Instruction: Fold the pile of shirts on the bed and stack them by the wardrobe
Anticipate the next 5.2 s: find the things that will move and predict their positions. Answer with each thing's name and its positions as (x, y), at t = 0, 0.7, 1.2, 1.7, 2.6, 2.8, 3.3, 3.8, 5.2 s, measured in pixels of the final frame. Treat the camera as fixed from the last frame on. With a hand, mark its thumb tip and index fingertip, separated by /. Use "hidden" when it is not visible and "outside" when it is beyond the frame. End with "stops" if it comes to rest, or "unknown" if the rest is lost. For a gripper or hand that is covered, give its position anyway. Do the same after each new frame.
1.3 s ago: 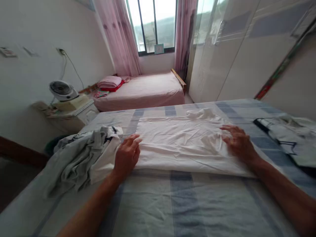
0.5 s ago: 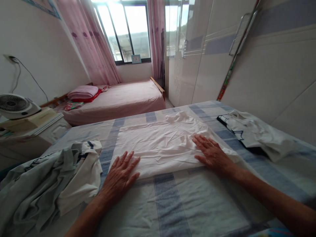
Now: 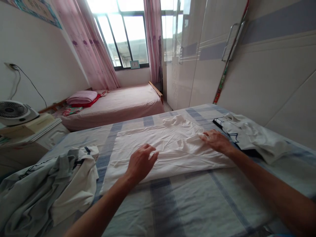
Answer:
white T-shirt with pink print: (165, 148) (162, 145) (160, 149) (160, 148) (158, 152) (161, 155) (165, 158) (167, 158) (159, 159)
left hand: (157, 151)/(156, 152) (183, 147)/(180, 140) (182, 155)/(187, 158) (173, 158)/(174, 152) (122, 135)/(126, 134) (118, 133)/(122, 132) (117, 150)/(123, 147) (156, 138)/(157, 140) (189, 152)/(184, 137)
right hand: (200, 135)/(202, 135) (201, 134)/(197, 130) (221, 152)/(210, 151) (204, 153)/(197, 143) (177, 119)/(175, 119) (185, 118)/(182, 117) (200, 135)/(191, 130) (199, 138)/(202, 140) (187, 138)/(183, 129)

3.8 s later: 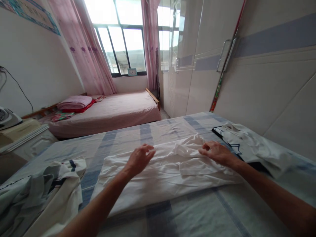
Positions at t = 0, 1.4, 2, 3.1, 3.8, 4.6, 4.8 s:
white T-shirt with pink print: (165, 172) (156, 174) (163, 170) (162, 176) (172, 170) (196, 162) (198, 162)
left hand: (154, 150)/(154, 151) (190, 166)/(184, 148) (140, 167)/(137, 155) unknown
right hand: (200, 149)/(203, 151) (187, 149)/(182, 139) (190, 157)/(187, 144) (152, 167)/(153, 150) (187, 136)/(178, 135) (207, 145)/(204, 133) (206, 147)/(206, 135)

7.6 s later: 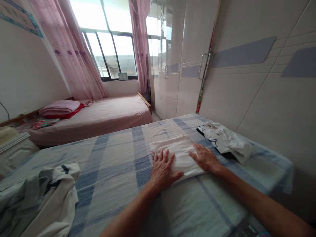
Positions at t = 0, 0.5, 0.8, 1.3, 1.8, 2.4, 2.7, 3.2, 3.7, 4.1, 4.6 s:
white T-shirt with pink print: (179, 156) (179, 158) (182, 153) (203, 177) (221, 190) (242, 140) (226, 143) stops
gray-green T-shirt with black script: (22, 201) (22, 201) (22, 201) (22, 201) (22, 201) (22, 201) (22, 201) (22, 201) outside outside (25, 173)
left hand: (183, 174)/(175, 155) (158, 162)/(157, 162) (167, 157)/(166, 157) (164, 149)/(165, 143) (172, 170)/(197, 177) (238, 143)/(233, 132) (217, 158)/(211, 149) (142, 174)/(146, 167) (39, 194)/(26, 184) outside (14, 111)/(14, 128)
right hand: (189, 155)/(192, 146) (186, 186)/(180, 162) (182, 178)/(180, 153) (208, 169)/(199, 168) (242, 175)/(226, 169) (254, 125)/(241, 122) (230, 123)/(230, 116) (210, 130)/(211, 125) (162, 156)/(162, 148) stops

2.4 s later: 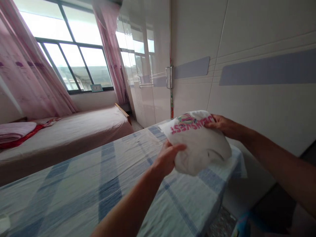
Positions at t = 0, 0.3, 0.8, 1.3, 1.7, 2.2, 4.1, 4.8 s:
gray-green T-shirt with black script: outside outside outside hidden outside outside hidden (134, 178)
left hand: (188, 147)/(186, 137) (182, 162)/(178, 154) (105, 203)/(112, 192) outside outside outside outside outside
right hand: (203, 127)/(196, 125) (192, 125)/(193, 119) (178, 134)/(179, 129) (134, 171)/(135, 162) (134, 172)/(134, 164) (133, 172)/(133, 165) unknown

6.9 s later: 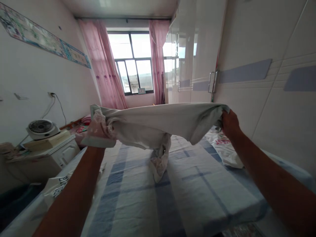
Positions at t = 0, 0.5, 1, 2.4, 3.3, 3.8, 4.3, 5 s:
gray-green T-shirt with black script: (158, 128) (160, 182) (173, 186) (173, 174) (171, 166) (171, 176) (171, 171) (169, 180)
right hand: (219, 112)/(217, 112) (224, 160)/(216, 158) (231, 164)/(221, 159) (214, 162)/(214, 158) (213, 162)/(211, 158) (212, 160)/(210, 157) (212, 161)/(211, 157) (208, 153)/(207, 152)

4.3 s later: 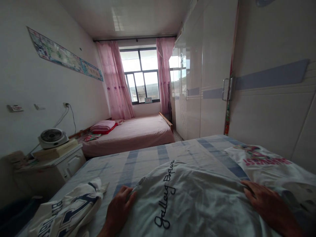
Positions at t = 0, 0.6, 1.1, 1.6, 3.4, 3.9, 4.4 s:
gray-green T-shirt with black script: (188, 201) (189, 219) outside (189, 212) (155, 119) (170, 194) (172, 205)
left hand: (134, 193)/(136, 195) (129, 179)/(131, 178) (133, 197)/(131, 200) (137, 160)/(138, 161) (98, 102)/(100, 100) (107, 228)/(113, 227) (112, 207)/(115, 205)
right hand: (245, 191)/(241, 184) (239, 179)/(236, 177) (259, 211)/(252, 204) unknown

